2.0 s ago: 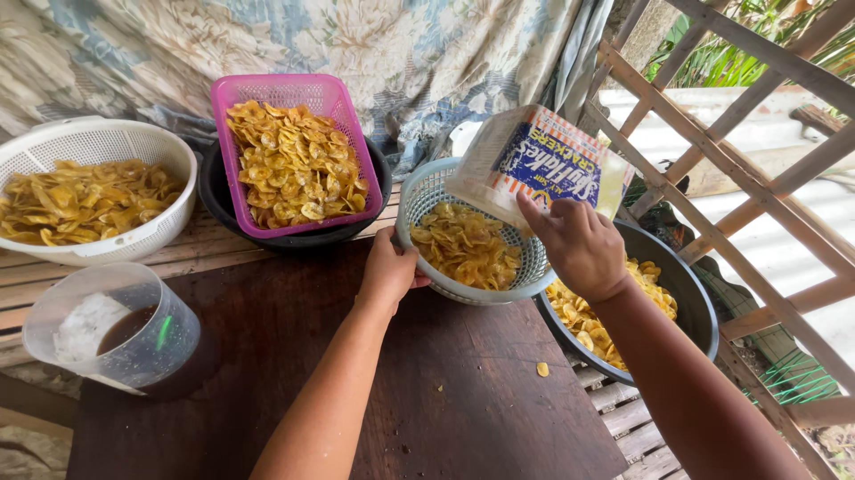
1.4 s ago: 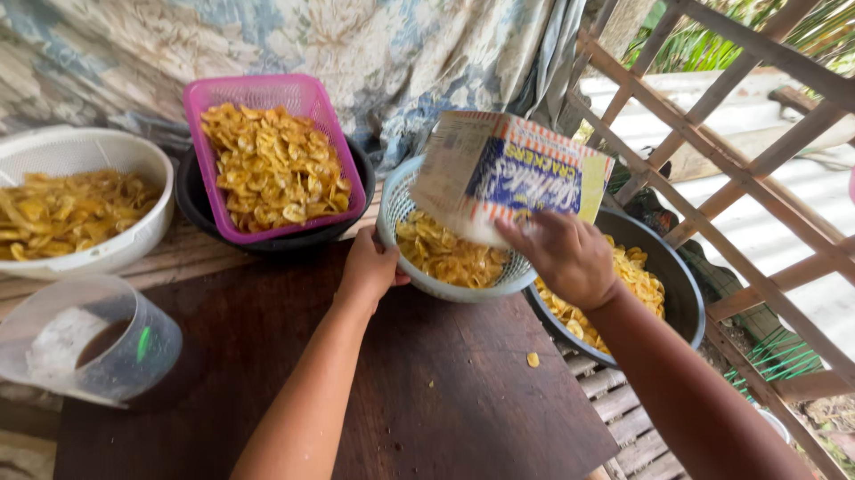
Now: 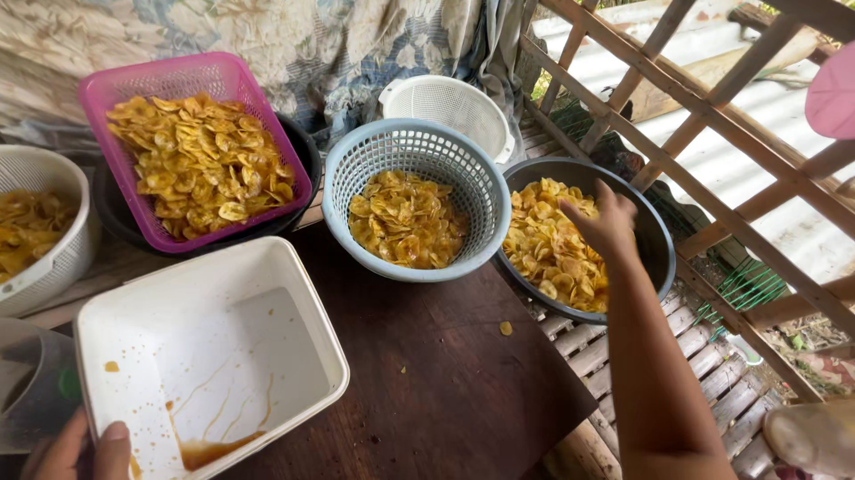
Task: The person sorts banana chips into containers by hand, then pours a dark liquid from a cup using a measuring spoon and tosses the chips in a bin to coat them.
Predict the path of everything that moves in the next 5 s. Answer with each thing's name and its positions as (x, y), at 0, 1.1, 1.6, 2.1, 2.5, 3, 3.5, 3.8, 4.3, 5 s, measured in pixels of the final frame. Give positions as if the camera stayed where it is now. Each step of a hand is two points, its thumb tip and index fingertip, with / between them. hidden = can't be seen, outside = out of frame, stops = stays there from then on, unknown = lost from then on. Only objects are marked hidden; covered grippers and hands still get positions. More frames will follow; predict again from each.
white square plastic cracker tub: (211, 357) (234, 348) (239, 347) (262, 342) (274, 333) (282, 335) (275, 338) (266, 342) (268, 337) (275, 338)
handful of banana chips: hidden hidden (564, 228) (627, 235) (519, 170) (279, 364) stops
handful of banana chips: hidden hidden hidden hidden hidden hidden hidden hidden (566, 267) (594, 249)
left hand: (118, 428)/(101, 402) (147, 407)/(130, 382) (155, 408)/(135, 385) (185, 397)/(164, 373) (202, 385)/(177, 360) (212, 390)/(189, 362) (202, 401)/(182, 379) (193, 403)/(173, 381) (197, 398)/(175, 375) (202, 398)/(180, 373)
right hand: (561, 207)/(602, 184) (574, 223)/(599, 230) (551, 242)/(569, 215) (629, 214)/(626, 205) (530, 163)/(506, 129) (296, 264)/(275, 254) (561, 295)/(606, 263) (553, 276)/(592, 236) (543, 281)/(574, 245) (590, 248)/(599, 238)

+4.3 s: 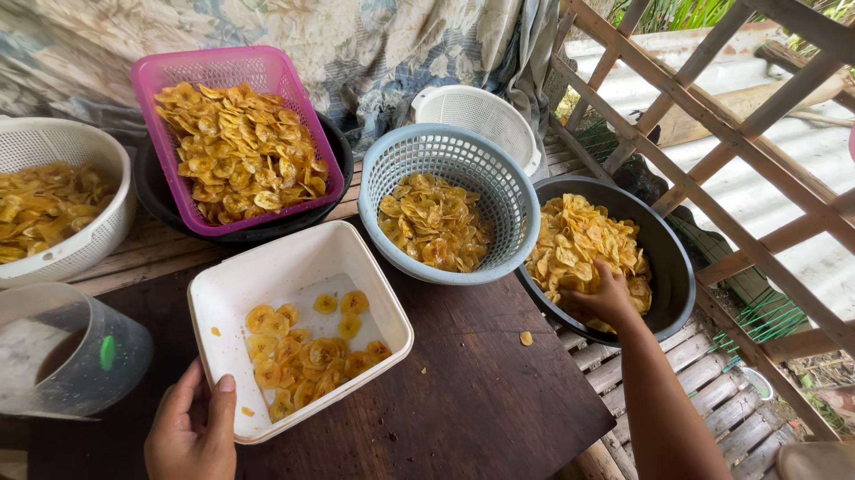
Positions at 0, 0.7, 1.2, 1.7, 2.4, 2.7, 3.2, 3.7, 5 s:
handful of banana chips: (585, 283) (615, 266) (619, 213) (288, 347) hidden hidden hidden hidden hidden
handful of banana chips: hidden hidden hidden hidden hidden hidden (583, 289) (575, 295) (591, 190)
left hand: (229, 382)/(209, 359) (234, 383)/(214, 358) (245, 378)/(222, 352) (245, 375)/(225, 353) (243, 372)/(225, 349) (235, 377)/(215, 351) (238, 379)/(218, 354) (239, 379)/(221, 354) (244, 376)/(223, 354)
right hand: (563, 295)/(595, 261) (613, 265)/(621, 256) (617, 211)/(613, 185) (312, 316)/(298, 268) (564, 311)/(605, 294) (557, 302)/(602, 275) (558, 306)/(601, 290) (559, 306)/(585, 297) (593, 182)/(586, 169)

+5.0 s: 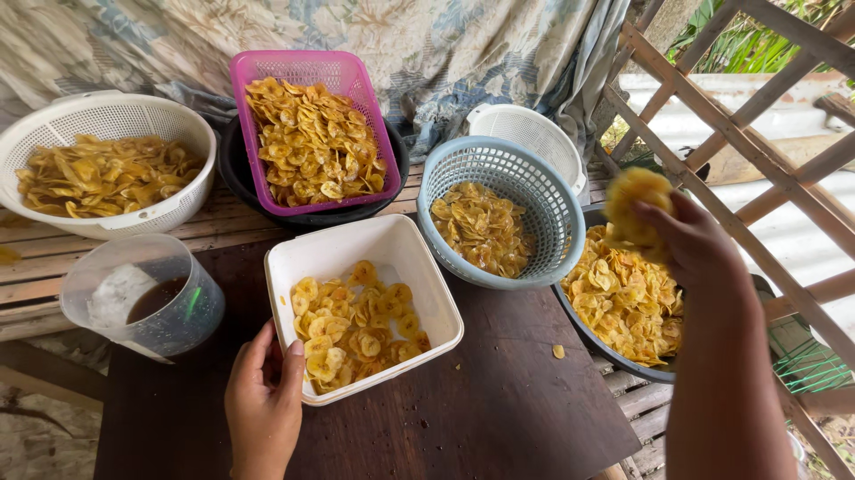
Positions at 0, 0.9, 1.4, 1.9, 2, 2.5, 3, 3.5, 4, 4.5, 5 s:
white square plastic cracker tub: (362, 307) (360, 316) (344, 328) stops
clear plastic pitcher: (143, 299) (143, 299) (143, 299) (165, 302) (178, 301) (211, 293) (222, 294) (226, 294) (229, 297) (222, 295) (219, 299)
green measuring spoon: (192, 301) (192, 301) (192, 301) (202, 309) (204, 310) (214, 318) (230, 302) (238, 308) (264, 285) (394, 284) (267, 264)
handful of banana chips: (637, 211) (350, 328) hidden hidden hidden hidden hidden hidden hidden hidden hidden
single banana chip: hidden (513, 385) (402, 328) hidden hidden hidden hidden hidden hidden hidden hidden
left hand: (299, 346)/(282, 324) (304, 345)/(287, 321) (124, 354)/(45, 335) (100, 282)/(99, 287) (116, 272)/(114, 281) (167, 277)/(165, 292) (174, 281)/(170, 296) (176, 281)/(173, 297) stops
right hand: (642, 203)/(634, 191) (498, 394)/(503, 371) (373, 288)/(373, 266) (178, 300)/(180, 296) (187, 296)/(189, 295) (244, 297)/(245, 301) (251, 282)/(235, 277) (259, 290)/(251, 283) (339, 263)/(331, 263) (446, 286)/(435, 272) (341, 247)/(335, 232)

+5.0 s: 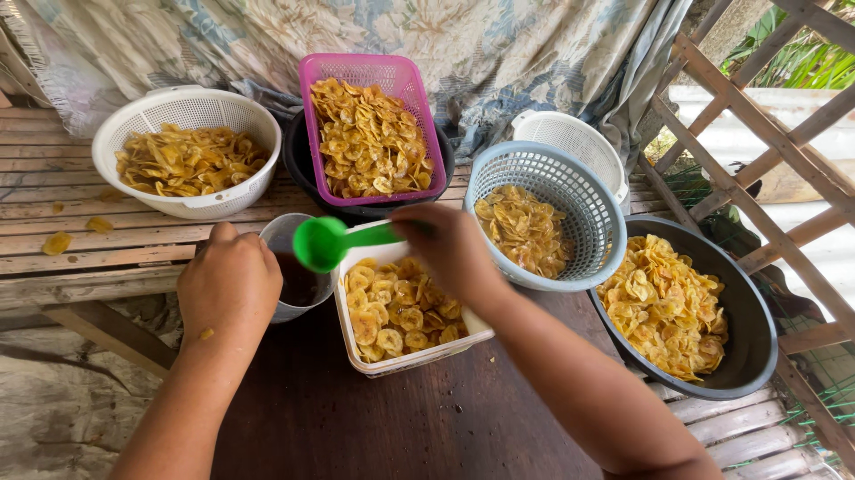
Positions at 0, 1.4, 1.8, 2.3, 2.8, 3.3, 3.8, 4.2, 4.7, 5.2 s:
white square plastic cracker tub: (412, 297) (412, 297) (412, 297) (412, 297) (412, 297) (412, 297) (412, 297) (407, 282) (406, 249) (404, 242)
clear plastic pitcher: (293, 269) (293, 264) (291, 270) (284, 269) (293, 269) (289, 267) (228, 267) stops
green measuring spoon: (331, 243) (413, 268) (298, 251) (291, 272) (394, 257) (352, 228) (253, 281) stops
left hand: (262, 245)/(259, 259) (259, 249)/(255, 263) (260, 250)/(256, 263) (255, 248)/(251, 267) (256, 250)/(252, 263) (251, 246)/(247, 256) (166, 234)/(160, 254) (333, 296)/(333, 288) (325, 265)/(321, 248) (323, 275)/(326, 260)
right hand: (401, 229)/(395, 216) (466, 291)/(456, 276) (339, 246)/(332, 237) (337, 236)/(334, 237) (464, 235)/(458, 234) (413, 240)/(409, 226) (458, 268)/(478, 248) (473, 275)/(478, 236) (476, 265)/(484, 225) (475, 281)/(479, 239)

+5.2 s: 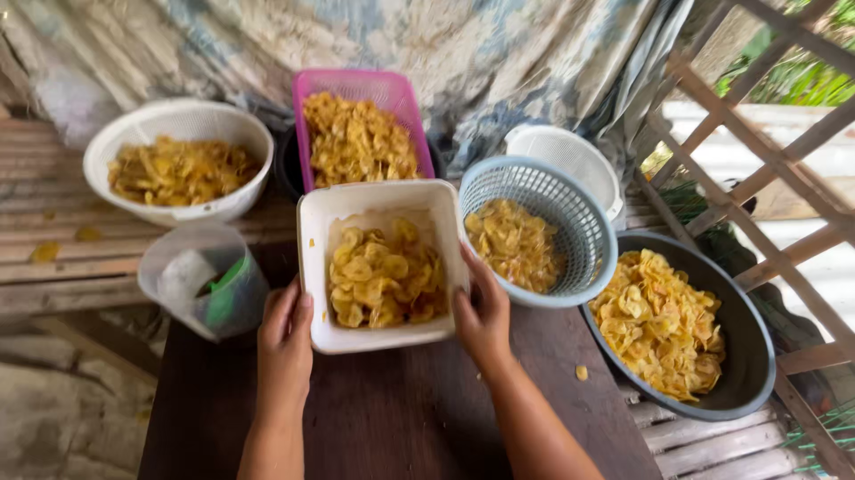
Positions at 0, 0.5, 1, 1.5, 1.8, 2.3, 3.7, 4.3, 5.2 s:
white square plastic cracker tub: (383, 265) (378, 270) (380, 249) (380, 230) (382, 257) (379, 257) (377, 246) (386, 222) (376, 248)
left hand: (309, 297)/(312, 281) (305, 311)/(309, 292) (307, 285)/(312, 269) (307, 261)/(313, 250) (314, 275)/(320, 268) (308, 269)/(315, 261) (304, 252)/(308, 237) (304, 255)/(307, 234) (308, 268)/(313, 252)
right hand: (463, 301)/(466, 258) (461, 298)/(465, 258) (459, 277)/(461, 236) (463, 265)/(463, 220) (463, 265)/(460, 217) (459, 264)/(453, 218) (450, 255)/(447, 210) (467, 257)/(468, 205) (460, 259)/(456, 212)

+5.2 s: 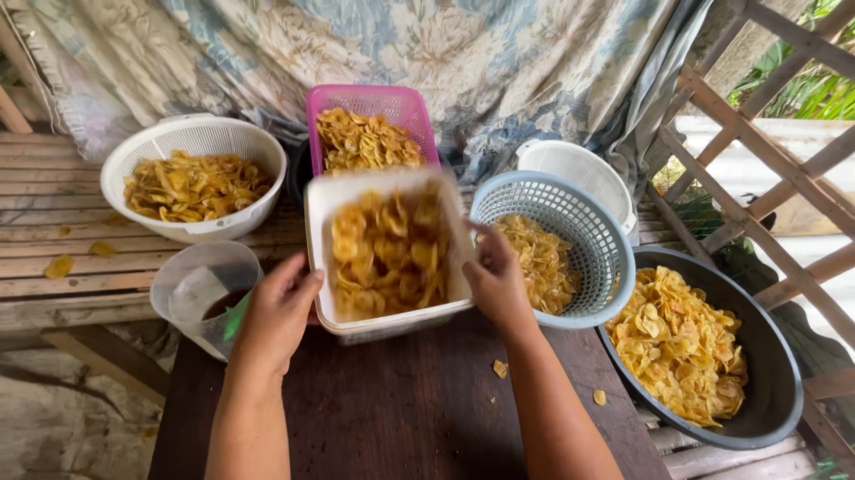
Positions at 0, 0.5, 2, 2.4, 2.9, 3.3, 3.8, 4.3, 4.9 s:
white square plastic cracker tub: (390, 253) (394, 239) (405, 245) (396, 243) (401, 230) (403, 264) (402, 265) (397, 245) (399, 267)
left hand: (320, 272)/(325, 256) (323, 275)/(324, 254) (339, 280)/(338, 257) (332, 272)/(329, 247) (331, 270)/(325, 242) (341, 272)/(339, 254) (338, 269)/(335, 251) (333, 269)/(330, 244) (338, 274)/(342, 259)

